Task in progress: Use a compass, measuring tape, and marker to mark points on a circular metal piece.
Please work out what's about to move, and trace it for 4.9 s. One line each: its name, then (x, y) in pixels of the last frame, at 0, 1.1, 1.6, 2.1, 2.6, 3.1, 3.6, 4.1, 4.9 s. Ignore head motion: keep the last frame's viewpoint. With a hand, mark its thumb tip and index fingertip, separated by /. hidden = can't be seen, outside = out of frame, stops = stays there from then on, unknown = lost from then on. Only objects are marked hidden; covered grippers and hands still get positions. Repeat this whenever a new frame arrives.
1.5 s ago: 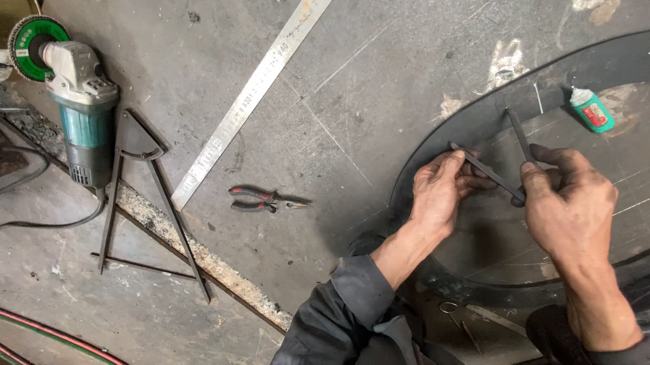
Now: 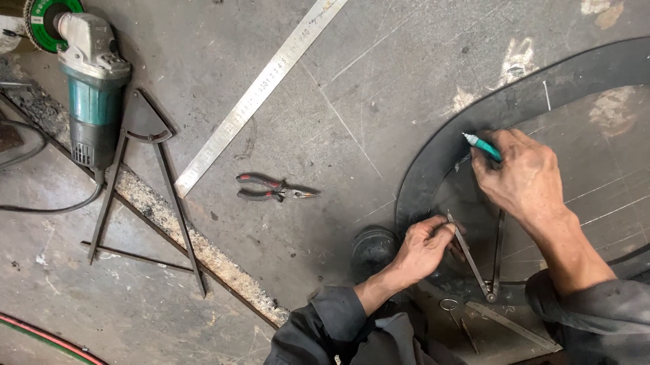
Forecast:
small metal divider compass: (485, 264) (488, 215) (474, 186) (475, 186) (475, 185) (484, 182) (484, 284) (473, 302) (475, 298)
green and white marker pen: (484, 147) (518, 171) hidden hidden hidden hidden (510, 168) (451, 183) (447, 180)
left hand: (453, 226)/(463, 233) (436, 193)/(453, 197) (429, 179)/(445, 182) (430, 179)/(447, 181) (429, 177)/(446, 180) (438, 181)/(456, 183) (453, 247)/(464, 254) (468, 270)/(467, 273) (465, 267)/(464, 271)
right hand: (476, 150)/(487, 139) (510, 186)/(529, 162) (485, 179)/(490, 158) (486, 177)/(489, 158) (489, 175)/(491, 157) (496, 169)/(504, 155) (503, 179)/(526, 166) (445, 188)/(454, 173) (445, 187)/(456, 171)

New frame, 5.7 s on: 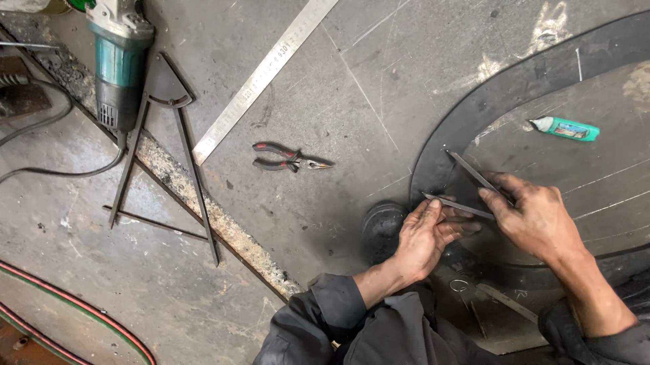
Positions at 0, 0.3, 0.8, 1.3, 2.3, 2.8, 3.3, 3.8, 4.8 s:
small metal divider compass: (477, 195) (476, 193) (476, 192) (478, 189) (534, 183) (543, 220) (520, 180) (515, 170) (513, 175)
large flat dark metal ring: (513, 88) (513, 88) (513, 88) (513, 88) (513, 88) (543, 76) (508, 95) stops
left hand: (434, 201)/(454, 203) (431, 198)/(452, 202) (433, 198)/(454, 203) (441, 199)/(459, 205) (409, 177)/(394, 162) (495, 145)/(487, 107) (461, 194)/(462, 193) (470, 201)/(475, 196) (466, 181)/(477, 189)
right hand: (485, 193)/(490, 175) (483, 190)/(489, 173) (484, 187)/(490, 173) (484, 187)/(491, 174) (550, 185)/(555, 169) (561, 222)/(562, 207) (531, 178)/(536, 154) (529, 170)/(533, 147) (527, 176)/(530, 153)

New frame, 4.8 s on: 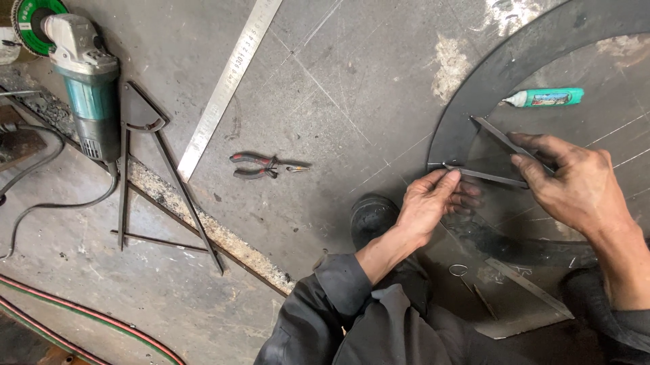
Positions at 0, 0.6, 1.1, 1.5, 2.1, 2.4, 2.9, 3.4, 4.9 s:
small metal divider compass: (502, 162) (523, 142) (536, 115) (534, 113) (532, 111) (532, 111) (542, 130) (495, 257) (497, 164)
green and white marker pen: (545, 97) (545, 97) (545, 97) (545, 97) (545, 97) (545, 97) (545, 97) (499, 122) (563, 111)
left hand: (455, 172)/(468, 179) (466, 145)/(480, 150) (477, 120)/(491, 127) (478, 120)/(493, 126) (482, 120)/(494, 127) (480, 119)/(492, 127) (479, 136)/(492, 140) (470, 230)/(470, 232) (451, 171)/(465, 175)
right hand: (515, 162)/(517, 137) (534, 141)/(542, 117) (551, 112)/(561, 90) (550, 107)/(561, 88) (550, 103)/(562, 83) (552, 108)/(562, 89) (565, 111)/(572, 106) (496, 133)/(509, 116) (514, 167)/(522, 146)

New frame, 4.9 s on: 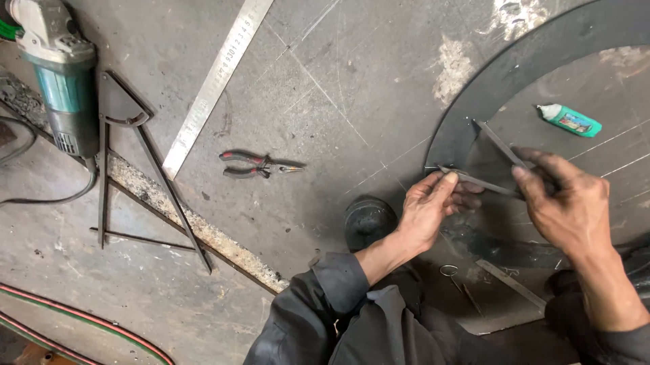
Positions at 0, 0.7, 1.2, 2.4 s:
right hand: (515, 174)/(524, 153) (514, 163)/(518, 151) (509, 161)/(511, 145) (513, 166)/(513, 150)

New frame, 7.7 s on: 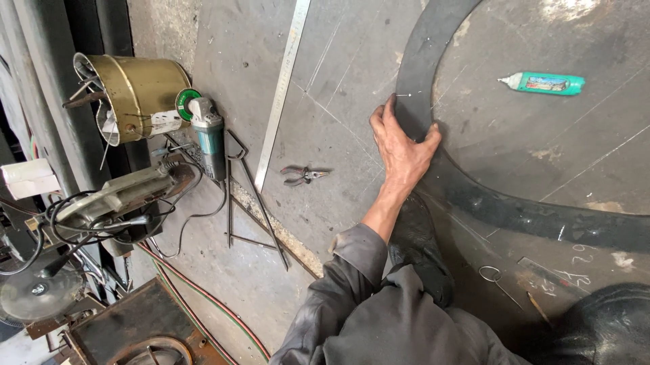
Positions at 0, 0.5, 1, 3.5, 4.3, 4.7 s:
small metal divider compass: hidden hidden outside (636, 181) (441, 83) (443, 85)
white measuring tape: hidden hidden hidden (500, 10) (389, 60) (389, 60)
left hand: (435, 128)/(388, 97) (437, 128)/(391, 95) (394, 112)/(349, 84) (379, 79)/(379, 76) (393, 106)/(407, 112) (401, 108)/(416, 109)

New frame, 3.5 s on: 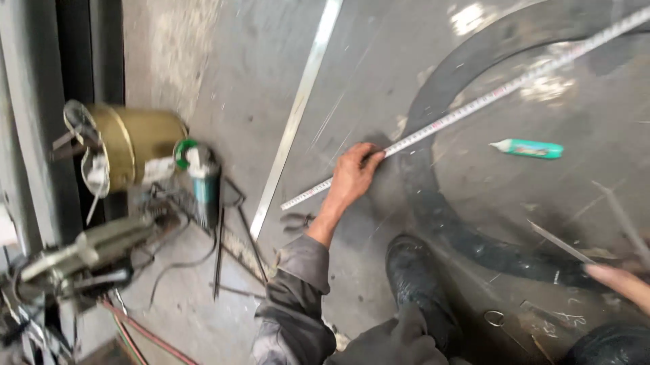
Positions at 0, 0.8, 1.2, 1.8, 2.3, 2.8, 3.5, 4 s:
small metal divider compass: (599, 243) (434, 159) (435, 160) (440, 157) (439, 159) (436, 158) (438, 161) (437, 163)
white measuring tape: (477, 103) (383, 133) stops
left hand: (381, 154)/(380, 150) (392, 176)/(403, 180) (399, 178)/(411, 178) stops
right hand: (583, 266)/(585, 252) (425, 185)/(442, 135) (434, 186)/(448, 139) (444, 176)/(450, 134) (443, 178)/(454, 135) (438, 178)/(452, 136) (437, 160)/(447, 135) (436, 162)/(447, 139)

